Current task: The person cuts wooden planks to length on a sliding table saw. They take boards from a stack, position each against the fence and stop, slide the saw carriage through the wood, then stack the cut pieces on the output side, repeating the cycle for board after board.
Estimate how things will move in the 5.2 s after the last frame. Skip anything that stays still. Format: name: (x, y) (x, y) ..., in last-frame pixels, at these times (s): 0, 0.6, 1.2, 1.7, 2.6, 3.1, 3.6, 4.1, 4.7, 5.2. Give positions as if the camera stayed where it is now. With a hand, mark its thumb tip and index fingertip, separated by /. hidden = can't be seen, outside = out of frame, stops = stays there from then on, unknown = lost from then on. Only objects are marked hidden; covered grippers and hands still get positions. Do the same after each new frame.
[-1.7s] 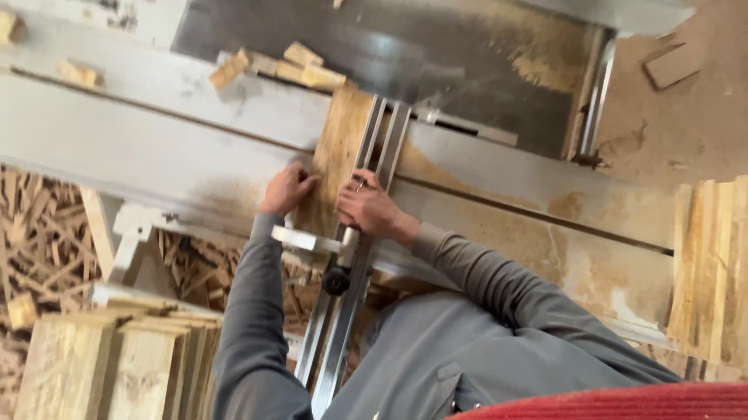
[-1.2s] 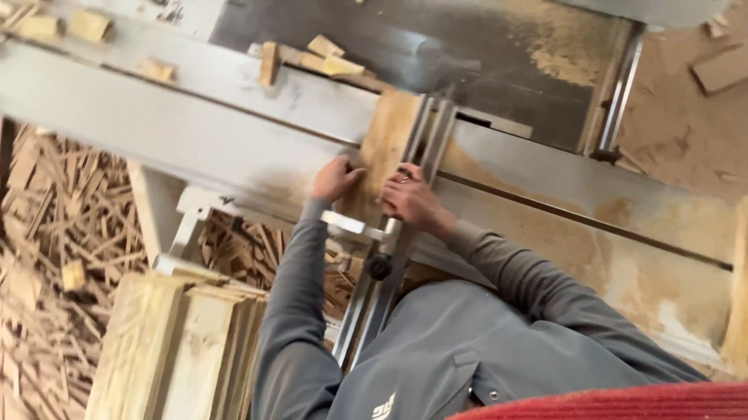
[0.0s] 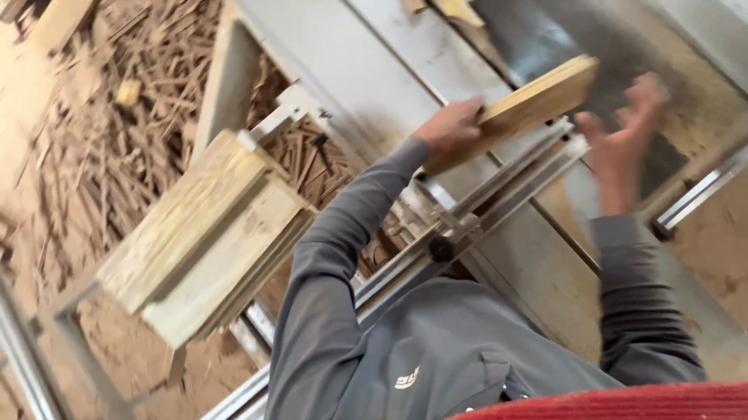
yellowish wooden plank: (514, 113) (264, 224) (224, 233) (222, 227) (275, 222) (271, 226) hidden hidden hidden (205, 251)
pale wooden plank: hidden hidden hidden hidden hidden hidden hidden hidden outside (629, 193)
stack of pale cut planks: (208, 243) (208, 243) (208, 243) (207, 236) (224, 221) (220, 223) (279, 245) stops
sliding saw carriage with metal fence: (497, 198) (497, 198) (497, 198) (497, 198) (497, 198) (497, 198) (503, 206) (527, 205) (513, 192) (492, 209)
left hand: (481, 129)/(484, 111) (225, 261)/(217, 227) (226, 292)/(162, 277) (197, 341)/(163, 332) (188, 302)/(207, 279) (187, 303)/(201, 278) (334, 343)/(319, 355) (494, 365)/(513, 357) (569, 356)/(598, 342) (642, 171)/(638, 129)
right hand: (574, 116)/(643, 78) (322, 186)/(326, 148) (281, 198)/(297, 172) (294, 161)/(291, 167) (308, 189)/(299, 189) (340, 181)/(328, 182) (529, 379)/(555, 367) outside outside (618, 242)/(665, 186)

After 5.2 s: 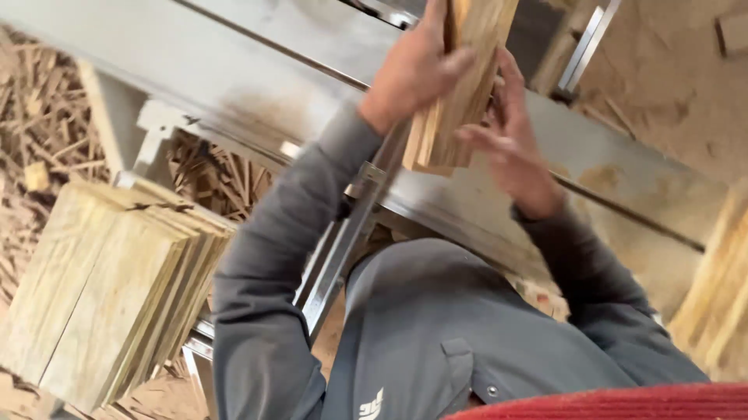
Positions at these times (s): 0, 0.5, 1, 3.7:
pale wooden plank: (467, 76) (390, 50) (404, 14) (359, 102)
left hand: (473, 48)/(456, 4) (375, 25)/(384, 18) (362, 51)/outside (318, 175)/(311, 135)
right hand: (462, 133)/(495, 54) (413, 90)/(419, 45) (395, 34)/(400, 10) unknown

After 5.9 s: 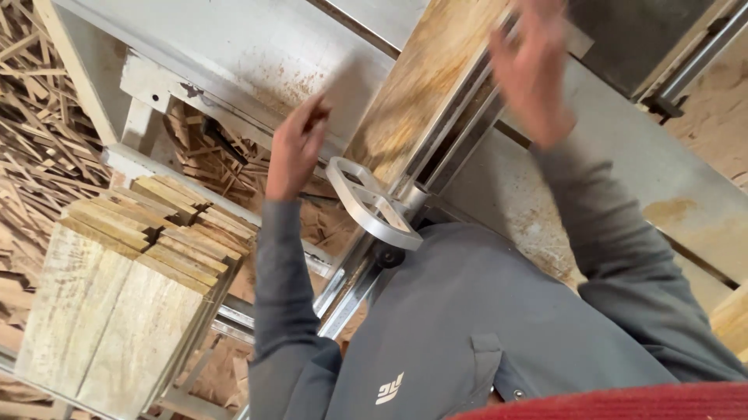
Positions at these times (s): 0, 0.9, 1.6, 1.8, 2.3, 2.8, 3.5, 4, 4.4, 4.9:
pale wooden plank: (423, 82) (426, 76) (428, 71) (427, 72) (425, 68) (426, 71) outside hidden hidden hidden
orange-brown wooden plank: hidden hidden hidden hidden hidden hidden hidden outside (456, 28) (454, 34)
sliding saw carriage with metal fence: (456, 134) (461, 123) (466, 130) (471, 138) (466, 129) (464, 137) stops
left hand: (330, 128)/(331, 99) (395, 85)/(381, 79) (400, 76)/(385, 68) (404, 75)/(392, 65) (407, 79)/(391, 72) (411, 77)/(407, 40) (414, 14)/outside (417, 37)/(424, 15) (396, 109)/(389, 67) (403, 93)/(392, 72)

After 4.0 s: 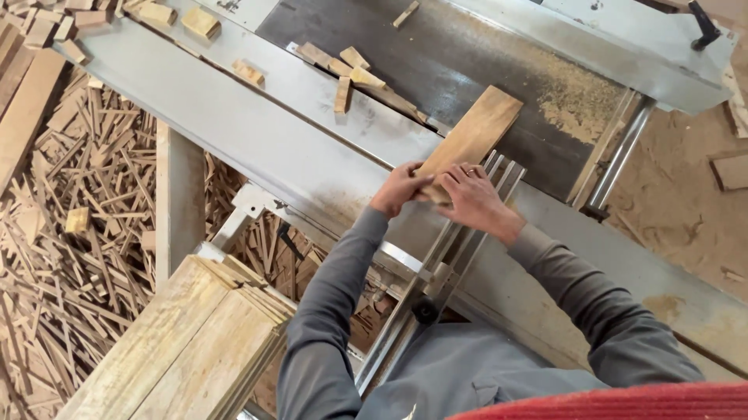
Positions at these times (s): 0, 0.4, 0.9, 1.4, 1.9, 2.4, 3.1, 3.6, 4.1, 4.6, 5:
orange-brown wooden plank: (467, 146) (454, 174) (454, 177) (441, 204) (441, 204) (440, 198) (440, 201) (440, 199) (439, 197) (441, 197) (444, 185)
left hand: (431, 175)/(434, 167) (418, 223)/(411, 199) (422, 214)/(414, 203) (407, 240)/(395, 230) (420, 221)/(408, 206) (417, 221)/(404, 209) (414, 216)/(402, 204) (419, 211)/(408, 200) (422, 209)/(410, 198) (425, 217)/(413, 196) (435, 209)/(431, 197)
right hand: (443, 201)/(446, 176) (483, 135)/(505, 106) (478, 142)/(484, 123) (483, 149)/(484, 153) (484, 145)/(488, 146) (438, 240)/(439, 237) (440, 232)/(442, 232) (440, 236)/(443, 232) (438, 232)/(443, 231) (441, 230)/(444, 229) (456, 213)/(465, 190)

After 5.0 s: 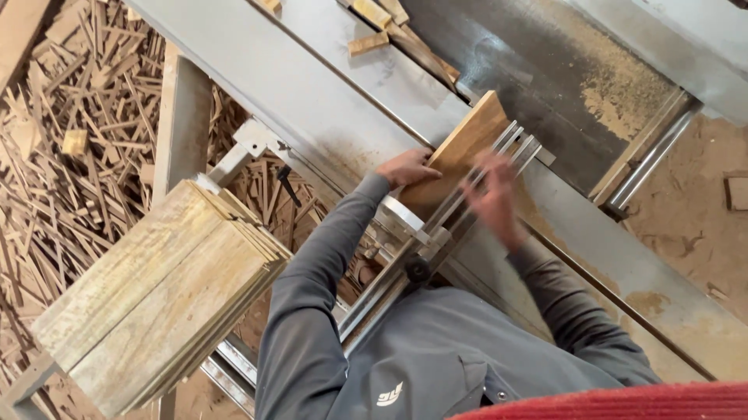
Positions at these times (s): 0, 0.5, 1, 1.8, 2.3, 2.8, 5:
pale wooden plank: hidden hidden (431, 152) (399, 172) (393, 176) (392, 176) (398, 179)
orange-brown wooden plank: (456, 152) (476, 129) (435, 174) (518, 182) (549, 97) (544, 89) hidden
left hand: (443, 175)/(440, 163) (434, 157)/(430, 133) (417, 154)/(408, 156) (395, 158)/(369, 166) (392, 161)/(367, 169) (394, 163)/(369, 169) (397, 165)/(374, 171)
right hand: (464, 180)/(478, 158) (520, 131)/(535, 74) (492, 171)/(507, 149) (580, 200)/(571, 177) (602, 110)/(573, 115) (604, 103)/(574, 104) unknown

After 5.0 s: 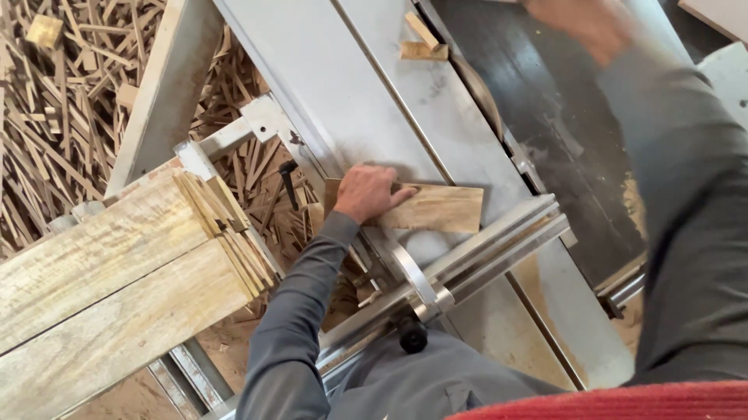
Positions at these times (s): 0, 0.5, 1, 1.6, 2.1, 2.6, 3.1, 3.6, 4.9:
pale wooden plank: (409, 207) (411, 207) (410, 206) (412, 205) (255, 275) (139, 358) (115, 349) stops
orange-brown wooden plank: hidden hidden hidden hidden hidden (413, 285) (268, 400) (219, 378) (207, 372)
sliding saw carriage with metal fence: (479, 257) (479, 257) (479, 257) (479, 257) (479, 257) (479, 257) (479, 257) (479, 257) (466, 269)
left hand: (414, 194)/(385, 189) (418, 192)/(389, 189) (419, 190)/(390, 189) (418, 190)/(389, 185) (395, 232)/(336, 198) (111, 340)/(69, 345) (217, 327)/(206, 300) (161, 380)/(162, 356) (255, 412)/(248, 405)

